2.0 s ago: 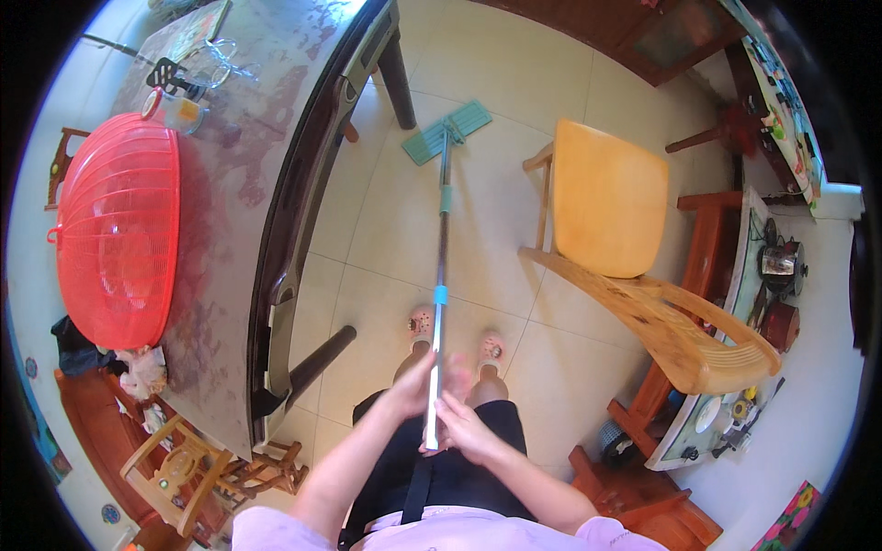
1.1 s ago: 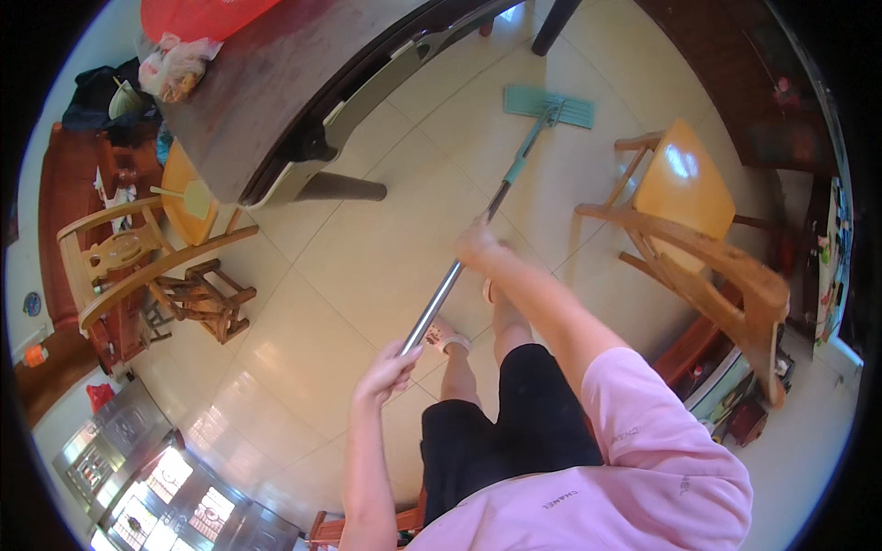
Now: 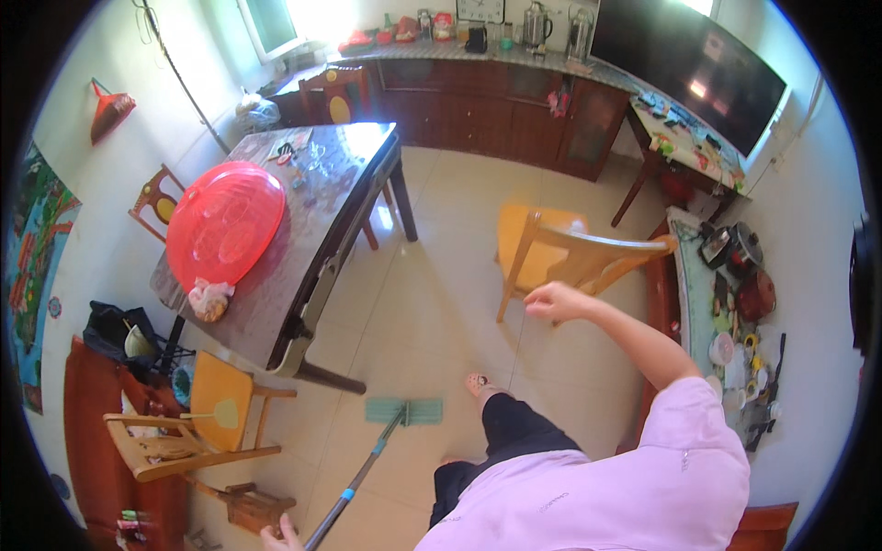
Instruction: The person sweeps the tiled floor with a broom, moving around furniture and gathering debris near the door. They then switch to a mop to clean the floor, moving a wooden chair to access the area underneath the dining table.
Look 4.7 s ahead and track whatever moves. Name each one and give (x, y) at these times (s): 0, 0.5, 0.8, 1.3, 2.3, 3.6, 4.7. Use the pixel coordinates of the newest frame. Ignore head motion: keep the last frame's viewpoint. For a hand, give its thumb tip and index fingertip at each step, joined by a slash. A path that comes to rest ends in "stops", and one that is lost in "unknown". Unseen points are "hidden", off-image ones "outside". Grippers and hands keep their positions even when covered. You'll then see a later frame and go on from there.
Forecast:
flat mop with teal head and metal handle: (364, 470) (394, 371) (397, 357) (376, 356) (366, 430) (338, 373) (437, 429)
light wooden chair with yellow seat: (558, 258) (553, 264) (551, 275) (550, 280) (516, 273) (414, 271) (372, 255)
left hand: (286, 517)/(279, 530) (314, 383)/(303, 415) (309, 380)/(303, 399) (284, 378)/(278, 405) (301, 527)/(307, 541) (332, 439)/(325, 459) (525, 494)/(506, 509)
right hand: (531, 310)/(529, 304) (561, 281)/(564, 280) (540, 299)/(544, 302) (535, 298)/(539, 302) (537, 277)/(541, 278) (392, 295)/(395, 295) (389, 291)/(374, 295)

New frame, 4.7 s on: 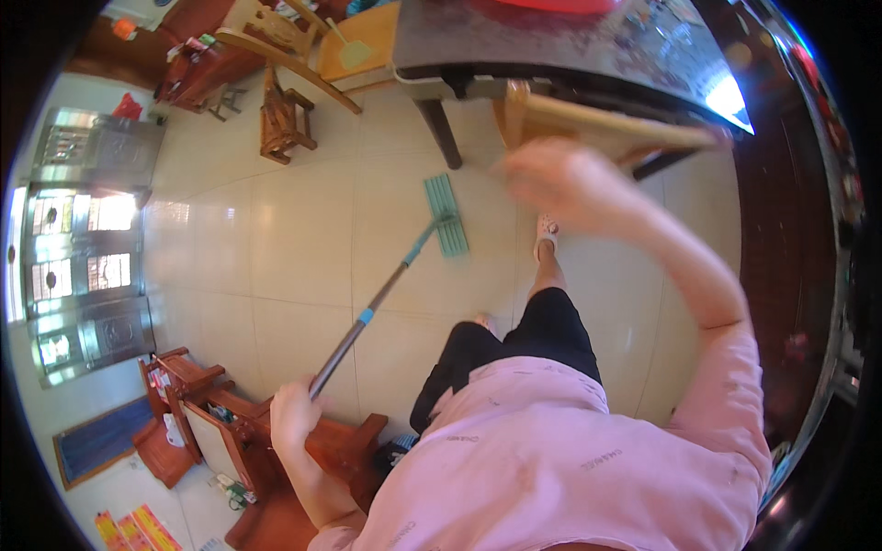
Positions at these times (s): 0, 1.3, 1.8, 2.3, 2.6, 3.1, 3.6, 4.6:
flat mop with teal head and metal handle: (387, 287) (662, 426) (763, 297) (800, 209) (802, 165) (755, 108) (750, 89) (767, 126)
left hand: (328, 399)/(311, 382) (578, 478)/(565, 479) (745, 346)/(741, 352) (800, 259)/(800, 264) (812, 213)/(812, 219) (760, 131)/(754, 143) (756, 115)/(759, 118) (781, 146)/(782, 151)
right hand: (517, 191)/(508, 169) (610, 419)/(608, 412) (726, 295)/(728, 293) (785, 238)/(785, 241) (796, 198)/(793, 198) (791, 156)/(788, 157) (798, 132)/(792, 135) (815, 162)/(810, 167)

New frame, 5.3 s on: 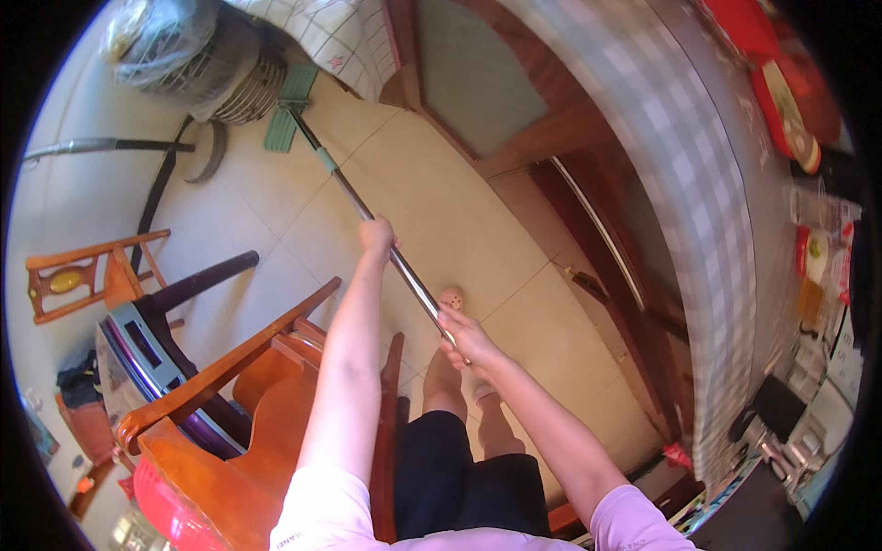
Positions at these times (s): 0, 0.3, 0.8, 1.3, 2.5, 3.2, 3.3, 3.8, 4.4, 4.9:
flat mop with teal head and metal handle: (350, 191) (424, 270) (529, 418) (499, 355) (595, 489) (545, 427) (543, 425) (573, 509) (582, 526) (539, 488)
left hand: (382, 212)/(391, 227) (449, 299)/(452, 314) (544, 446)/(534, 455) (500, 369)/(495, 377) (600, 510)/(593, 507) (532, 421)/(528, 419) (530, 420)/(521, 408) (564, 528)/(562, 515) (576, 546)/(568, 530) (525, 485)/(523, 475)
right hand: (445, 318)/(439, 308) (517, 410)/(507, 395) (563, 535)/(559, 522) (548, 474)/(537, 464) outside (561, 507)/(558, 493) (557, 503)/(553, 489) outside outside outside/(548, 543)

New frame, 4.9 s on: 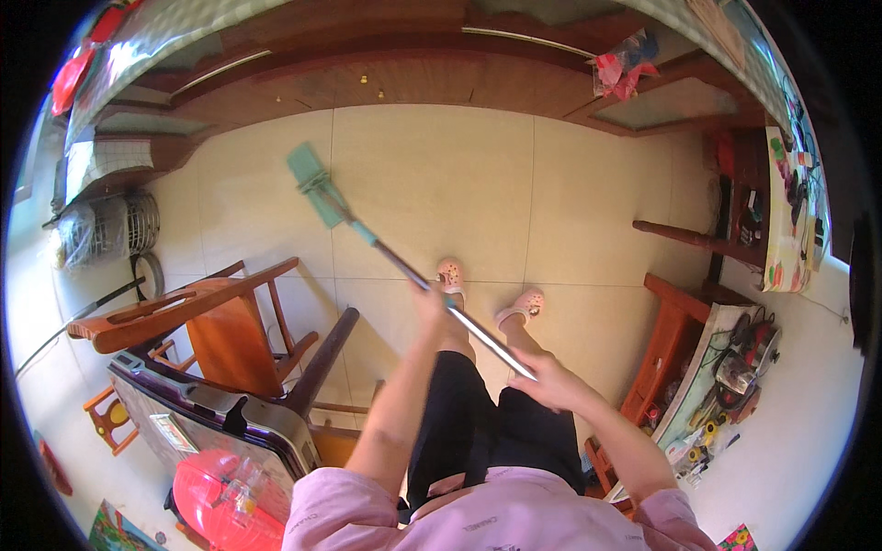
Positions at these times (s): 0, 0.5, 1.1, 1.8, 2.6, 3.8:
flat mop with teal head and metal handle: (398, 262) (462, 296) (622, 357) (526, 288) (639, 346) (605, 263)
left hand: (435, 284)/(420, 274) (488, 312)/(465, 302) (647, 384)/(619, 372) (535, 288)/(515, 281) (635, 390)/(624, 361) (557, 420)/(540, 420)
right hand: (516, 382)/(512, 352) (560, 387)/(555, 368) (687, 461)/(687, 443) (628, 350)/(620, 335) (644, 480)/(637, 471) (568, 319)/(569, 312)

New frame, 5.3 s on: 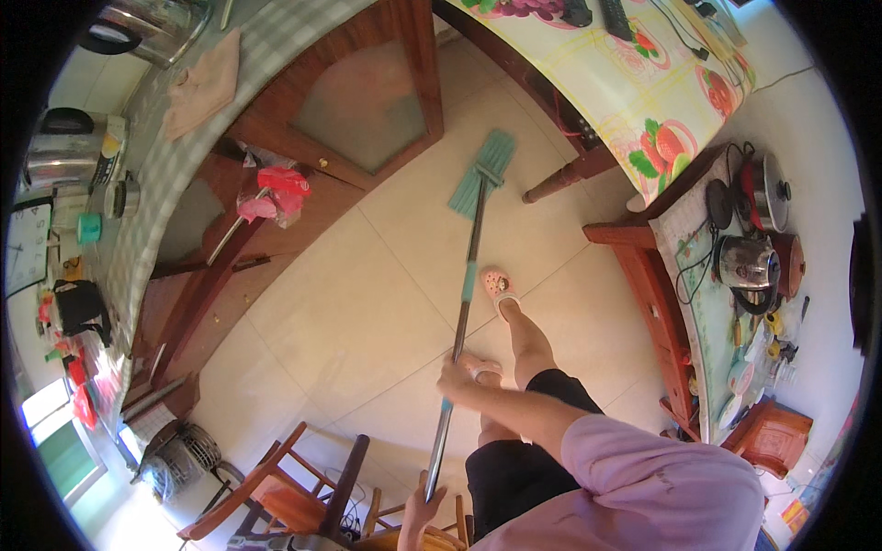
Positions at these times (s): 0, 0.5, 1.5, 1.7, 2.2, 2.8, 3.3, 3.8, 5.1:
flat mop with teal head and metal handle: (462, 326) (481, 292) (447, 313) (410, 360) (496, 203) (456, 293) (387, 456) (495, 401) (574, 328)
left hand: (444, 488)/(435, 497) (488, 464)/(474, 475) (401, 473)/(384, 472) (369, 522)/(360, 519) (439, 360)/(421, 362) (416, 458)/(398, 460) outside outside (535, 488)/(542, 494)
right hand: (451, 390)/(452, 385) (479, 355)/(482, 355) (427, 372)/(427, 365) (394, 423)/(396, 417) (477, 262)/(475, 258) (449, 354)/(445, 344) (381, 512)/(374, 503) (474, 467)/(467, 458) (546, 383)/(548, 382)

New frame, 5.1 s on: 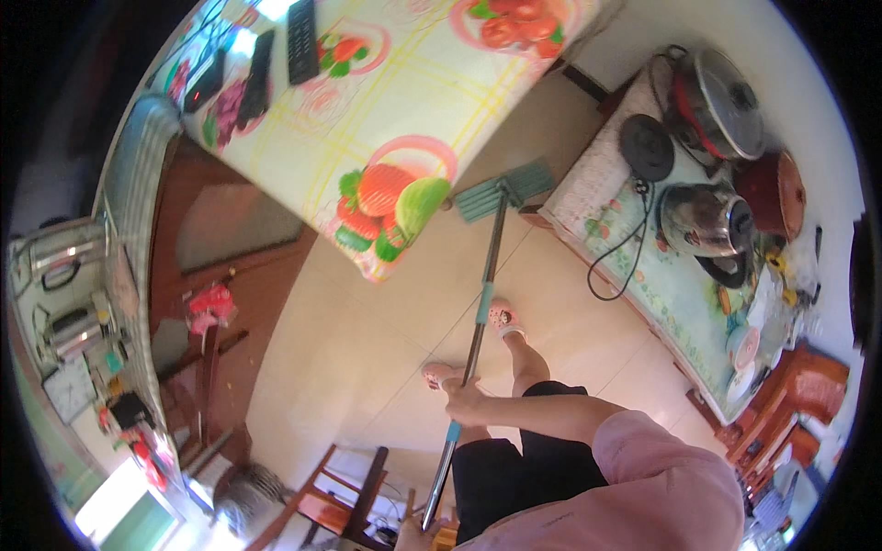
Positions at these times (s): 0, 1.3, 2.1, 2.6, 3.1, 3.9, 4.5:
flat mop with teal head and metal handle: (474, 351) (439, 379) (409, 482) (469, 429) (482, 455) (485, 505) (405, 479)
left hand: (424, 510)/(437, 514) (423, 508)/(409, 509) outside (425, 531)/(421, 530) (488, 537)/(480, 541) outside (467, 547)/(470, 549)
right hand: (458, 407)/(462, 406) (453, 404)/(451, 400) (406, 514)/(404, 510) (465, 435)/(460, 431) (498, 456)/(498, 452) (518, 519)/(516, 517) (440, 484)/(439, 480)

